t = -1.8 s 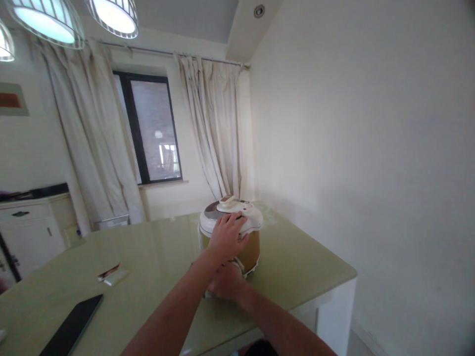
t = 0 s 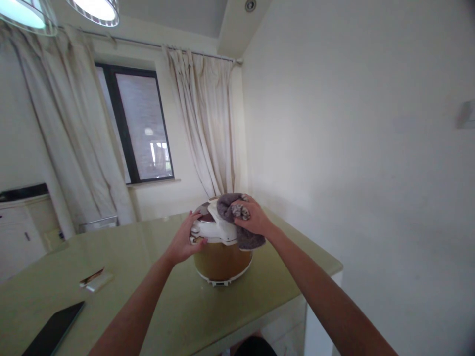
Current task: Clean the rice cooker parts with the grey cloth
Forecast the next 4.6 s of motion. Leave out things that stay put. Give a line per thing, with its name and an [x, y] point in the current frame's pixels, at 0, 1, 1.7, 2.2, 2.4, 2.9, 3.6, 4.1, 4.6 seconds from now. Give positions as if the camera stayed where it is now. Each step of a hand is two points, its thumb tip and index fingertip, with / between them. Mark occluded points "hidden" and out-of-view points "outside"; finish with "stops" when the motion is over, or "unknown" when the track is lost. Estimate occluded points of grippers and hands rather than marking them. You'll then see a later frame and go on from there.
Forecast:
grey patterned cloth: [241, 219] hidden [194, 267] [187, 271] [189, 269] [198, 268] stops
left hand: [206, 238]/[203, 216] [208, 217]/[211, 208] [190, 224]/[195, 213] [191, 275]/[189, 266] [193, 268]/[181, 262] [206, 270]/[188, 259] stops

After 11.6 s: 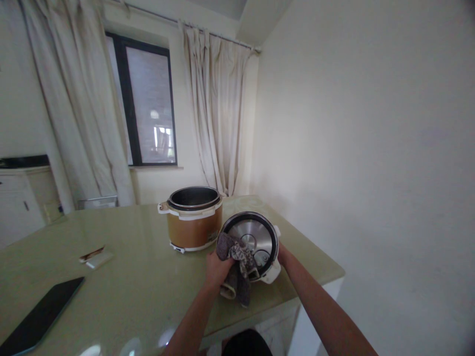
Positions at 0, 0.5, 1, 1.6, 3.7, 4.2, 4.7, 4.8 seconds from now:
grey patterned cloth: hidden [240, 264] [242, 259] [244, 240] [233, 245] [255, 246] [243, 258] [245, 258]
right hand: [260, 226]/[257, 234] [254, 256]/[254, 239] [242, 269]/[241, 248] [237, 245]/[243, 225] [229, 251]/[222, 237] [257, 248]/[251, 234] [243, 250]/[244, 217] [257, 237]/[263, 214]

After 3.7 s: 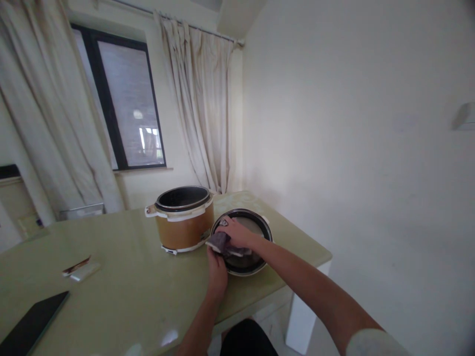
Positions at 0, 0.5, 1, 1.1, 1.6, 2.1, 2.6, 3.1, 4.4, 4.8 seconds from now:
grey patterned cloth: [226, 241] [247, 240] [235, 253] [238, 252] [242, 244] [239, 247] [245, 255] [224, 260] [260, 244] [246, 251]
right hand: [222, 248]/[214, 235] [250, 242]/[244, 228] [236, 245]/[235, 213] [248, 231]/[254, 208] [253, 239]/[262, 224] [258, 235]/[253, 232] [259, 239]/[256, 234] [259, 239]/[255, 233] [255, 253]/[253, 246] [257, 247]/[255, 241]

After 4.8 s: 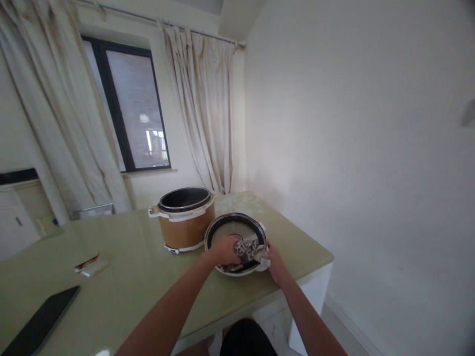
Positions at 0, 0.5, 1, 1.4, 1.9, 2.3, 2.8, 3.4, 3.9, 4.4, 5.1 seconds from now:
grey patterned cloth: [245, 252] [236, 256] [240, 268] [223, 240] [264, 228] [256, 246] [248, 234] [230, 251] [242, 246] [228, 231] [218, 260]
white rice cooker lid with metal underside: [236, 243] [233, 247] [233, 245] [233, 248] stops
left hand: [239, 263]/[239, 253] [232, 267]/[228, 247] [236, 282]/[238, 268] [210, 234]/[218, 231] [260, 229]/[260, 219] [252, 251]/[251, 250] [246, 234]/[241, 224] [221, 254]/[223, 239] [250, 255]/[246, 243] [230, 232]/[226, 217] [216, 263]/[225, 251]
right hand: [256, 248]/[254, 242] [256, 243]/[254, 238] [257, 245]/[254, 237] [257, 249]/[254, 237] [255, 249]/[252, 241] [247, 257]/[253, 246] [252, 246]/[253, 236] [255, 242]/[252, 233] stops

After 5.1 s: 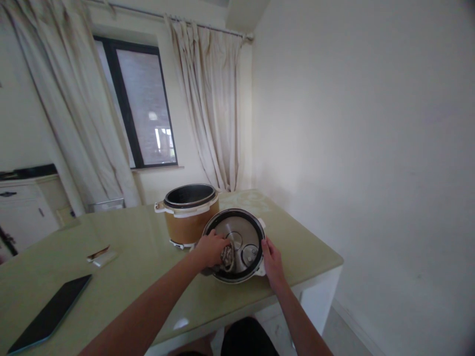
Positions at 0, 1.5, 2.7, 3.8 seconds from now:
grey patterned cloth: [222, 257] [220, 272] [251, 244] [224, 248]
left hand: [220, 260]/[229, 248] [214, 265]/[223, 260] [258, 249]/[259, 238] [217, 247]/[225, 240]
right hand: [262, 240]/[258, 233] [259, 242]/[255, 238] [257, 254]/[254, 243] [258, 252]/[254, 239]

